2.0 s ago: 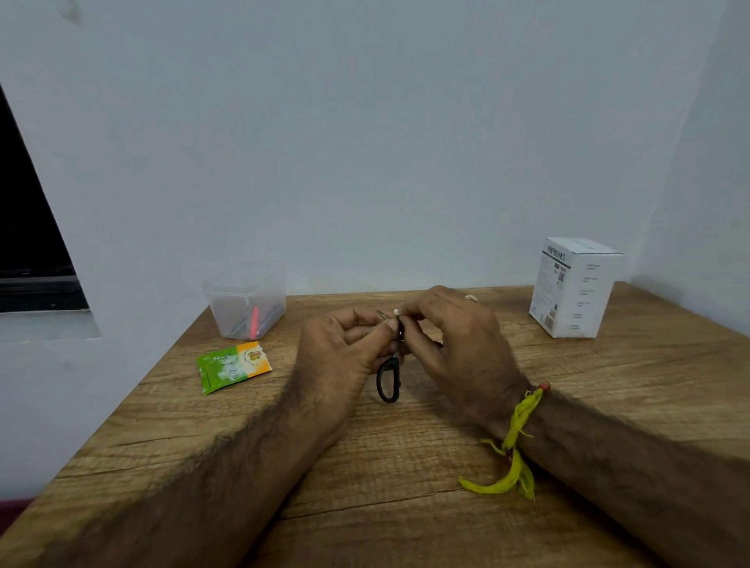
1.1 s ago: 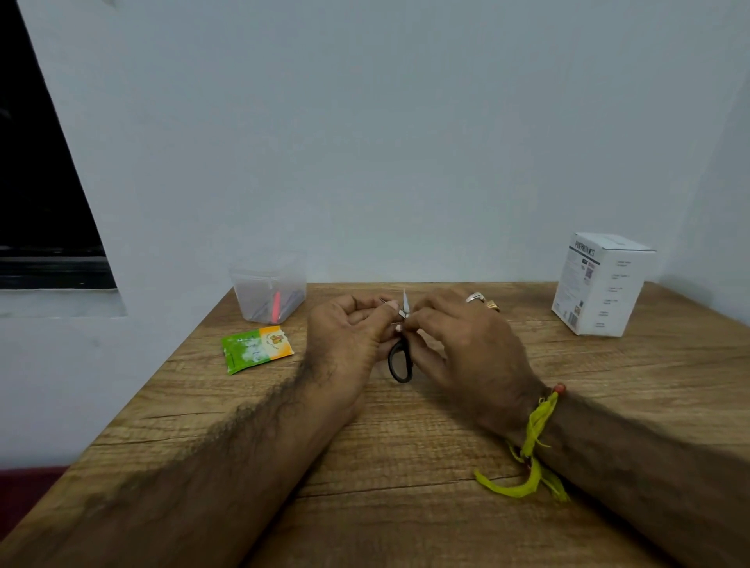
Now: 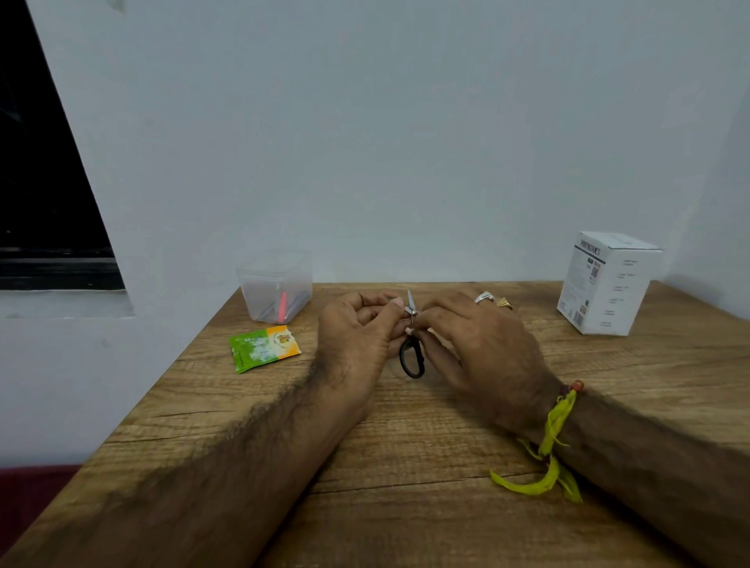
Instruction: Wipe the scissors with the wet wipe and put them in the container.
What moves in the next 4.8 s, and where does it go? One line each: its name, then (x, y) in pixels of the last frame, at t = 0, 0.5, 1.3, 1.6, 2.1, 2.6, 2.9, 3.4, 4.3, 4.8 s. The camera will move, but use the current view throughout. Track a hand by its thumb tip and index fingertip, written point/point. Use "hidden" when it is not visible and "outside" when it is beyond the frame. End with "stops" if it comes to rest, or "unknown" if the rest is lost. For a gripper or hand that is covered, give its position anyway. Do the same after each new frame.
small black-handled scissors: (412, 323) (410, 318) (403, 315) (393, 312) (390, 308) (398, 312) (402, 314) (405, 314) (398, 315) (401, 354)
small white wet wipe: (408, 331) (401, 332) (394, 358) (398, 359) (409, 348) (404, 336) (402, 335) (408, 329) (397, 342) hidden
left hand: (400, 300)/(395, 300) (396, 298)/(390, 301) (384, 295)/(383, 298) (371, 293)/(369, 296) (370, 291)/(368, 294) (378, 293)/(377, 294) (387, 294)/(385, 296) (387, 294)/(385, 297) (381, 294)/(381, 294) (410, 308)/(403, 310)
right hand: (418, 332)/(415, 329) (411, 336)/(410, 333) (407, 355)/(408, 353) (410, 360)/(408, 359) (415, 348)/(414, 349) (412, 340)/(409, 337) (415, 333)/(413, 336) (418, 336)/(415, 338) (401, 346)/(411, 364) (418, 363)/(403, 362)

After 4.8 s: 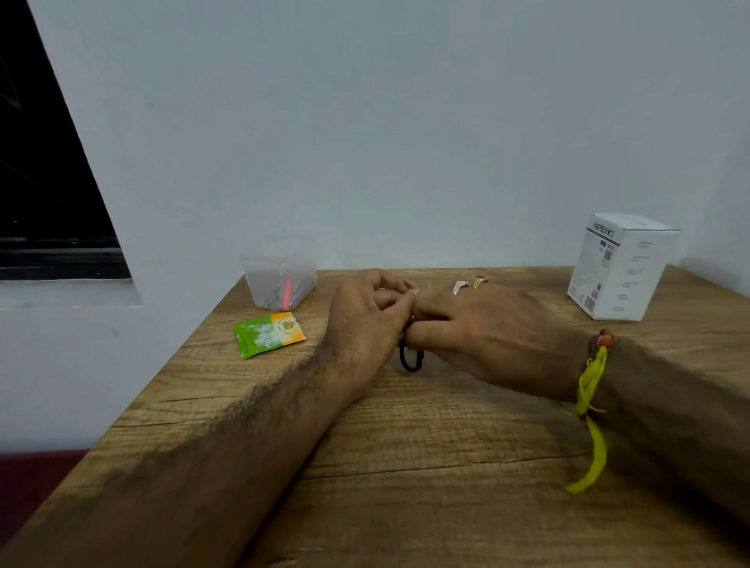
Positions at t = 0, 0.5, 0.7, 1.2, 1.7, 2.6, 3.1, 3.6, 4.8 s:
small black-handled scissors: (407, 340) (417, 311) (412, 307) (411, 293) (399, 291) (419, 315) (418, 336) (415, 336) (420, 326)
small white wet wipe: hidden hidden hidden (418, 319) (432, 306) (455, 286) (412, 296) (411, 294) (419, 307)
left hand: (416, 293)/(409, 295) (407, 286)/(402, 289) (397, 283)/(396, 286) (390, 273)/(386, 276) (377, 269)/(376, 274) (419, 311)/(414, 310) (430, 322)/(432, 312) (434, 318)/(433, 311) (431, 330)/(423, 315)
right hand: (424, 348)/(409, 347) (426, 352)/(417, 356) (418, 347)/(422, 361) (411, 321)/(413, 342) (399, 333)/(398, 335) (452, 284)/(453, 291) (421, 298)/(422, 300) (420, 293)/(421, 295) (430, 301)/(429, 300)

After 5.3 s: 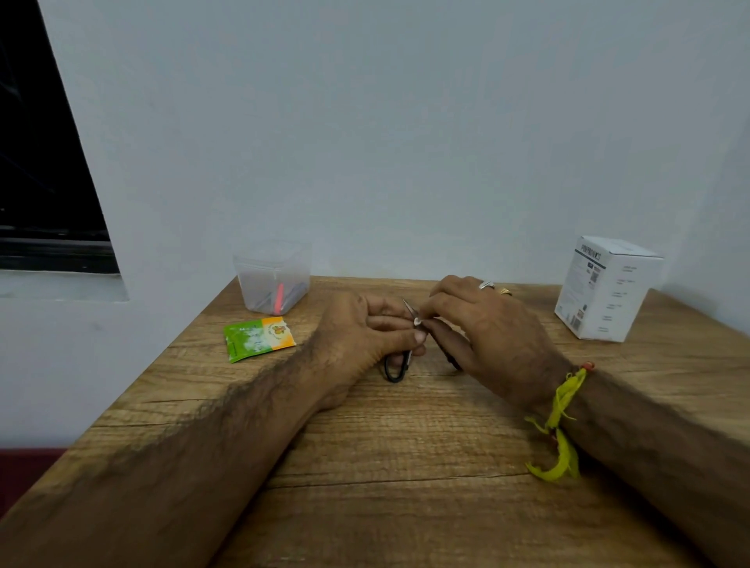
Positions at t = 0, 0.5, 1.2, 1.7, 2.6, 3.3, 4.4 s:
small white wet wipe: (417, 322) (417, 326) (418, 336) (427, 332) (461, 329) (433, 337) (431, 352)
left hand: (421, 341)/(414, 324) (415, 333)/(412, 316) (408, 331)/(402, 316) (405, 332)/(399, 316) (407, 333)/(404, 319) (406, 331)/(399, 316) (402, 331)/(395, 317)
right hand: (429, 320)/(424, 319) (427, 327)/(424, 325) (432, 336)/(429, 334) (436, 334)/(435, 335) (460, 330)/(461, 314) (439, 336)/(437, 337) (441, 352)/(434, 352)

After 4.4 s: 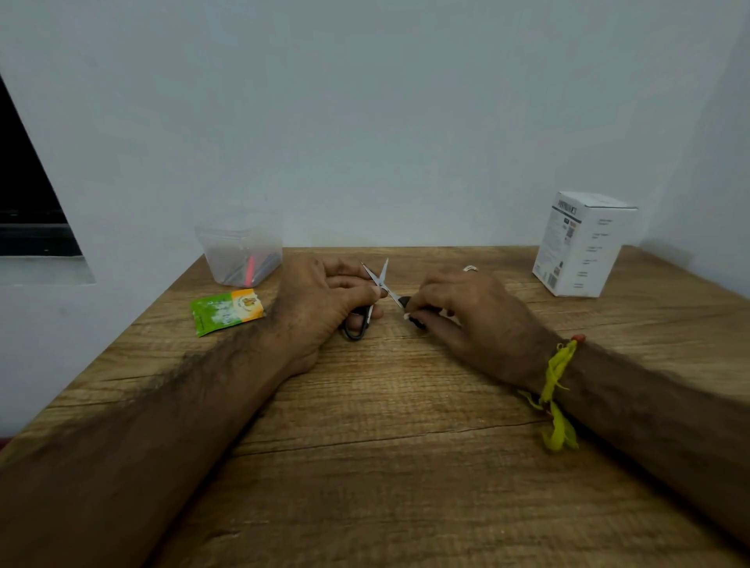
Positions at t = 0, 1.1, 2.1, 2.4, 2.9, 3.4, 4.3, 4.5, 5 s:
small black-handled scissors: (383, 292) (384, 291) (385, 290) (387, 293) (383, 289) (390, 299) (408, 312) stops
small white wet wipe: (407, 316) (419, 305) (413, 308) (413, 306) (414, 304) (422, 272) (403, 279) stops
left hand: (377, 296)/(369, 282) (376, 296)/(368, 281) (380, 294)/(373, 280) (379, 297)/(376, 284) (381, 293)/(371, 282) (387, 286)/(377, 284) (409, 301)/(405, 291) stops
right hand: (416, 315)/(410, 316) (422, 307)/(416, 302) (416, 308)/(407, 312) (444, 321)/(430, 320) (419, 298)/(418, 315) (425, 269)/(425, 275) (413, 275)/(411, 280) (417, 270)/(415, 273) (417, 277)/(414, 278)

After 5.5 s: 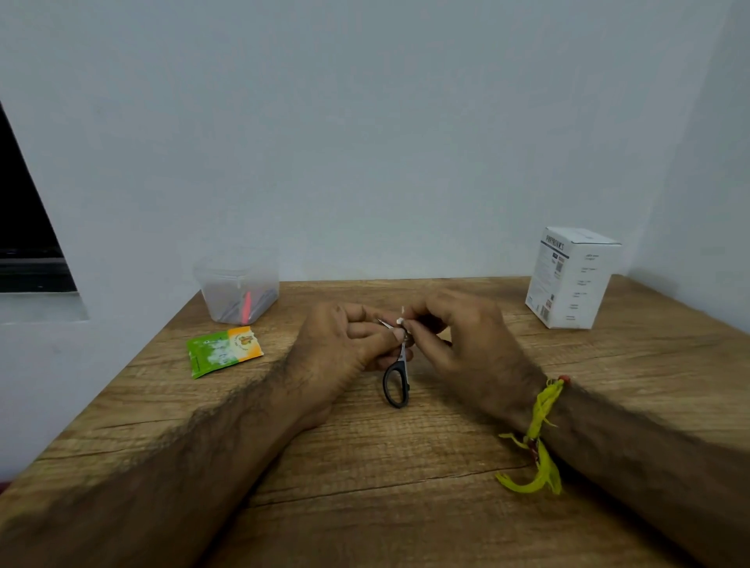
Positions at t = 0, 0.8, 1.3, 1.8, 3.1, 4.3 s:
small black-handled scissors: (403, 348) (396, 340) stops
small white wet wipe: (400, 321) (391, 337) (388, 348) (395, 349) (379, 359) (399, 387)
left hand: (403, 337)/(400, 326) (385, 319)/(391, 321) (382, 318)/(388, 320) (378, 315)/(384, 318) (388, 333)/(382, 319) (390, 331)/(384, 320)
right hand: (411, 321)/(408, 321) (405, 336)/(402, 334) (403, 344)/(397, 343) (406, 343)/(401, 343) (389, 360)/(387, 359) (410, 388)/(404, 385)

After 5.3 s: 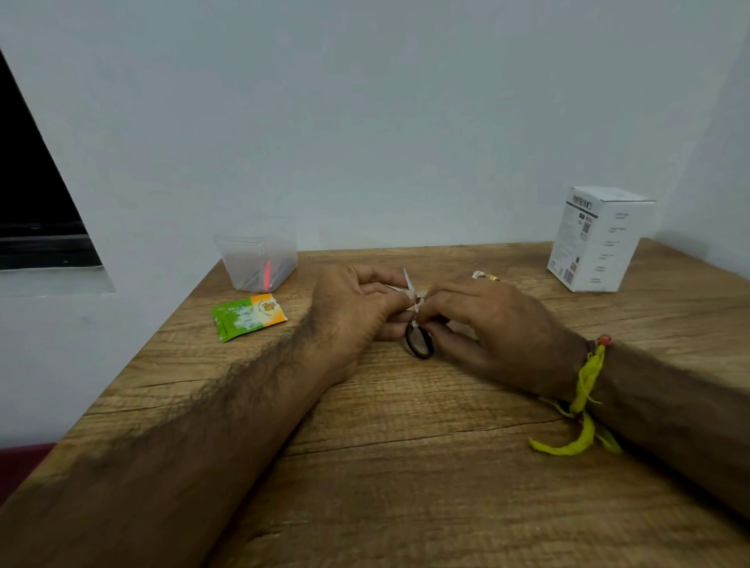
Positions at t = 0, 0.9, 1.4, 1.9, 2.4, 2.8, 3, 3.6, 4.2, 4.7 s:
small black-handled scissors: (416, 309) (415, 296) (415, 314) (414, 318) (411, 301) (407, 283) (411, 279) (422, 291) stops
small white wet wipe: (415, 323) (416, 327) (415, 331) (414, 335) (413, 340) (417, 314) (423, 306) (420, 295) (416, 307) (422, 304)
left hand: (413, 297)/(407, 287) (407, 288)/(401, 277) (410, 306)/(409, 289) (417, 308)/(412, 297) (406, 292)/(396, 280) (399, 280)/(388, 267) (404, 276)/(391, 266) (411, 280)/(411, 271) (404, 282)/(406, 271) (404, 282)/(408, 272)
right hand: (427, 324)/(422, 321) (412, 327)/(416, 345) (420, 350)/(410, 356) (431, 347)/(406, 347) (412, 334)/(420, 352) (419, 307)/(413, 327) (422, 300)/(414, 314) (429, 295)/(420, 297) (427, 305)/(423, 307) (430, 298)/(427, 302)

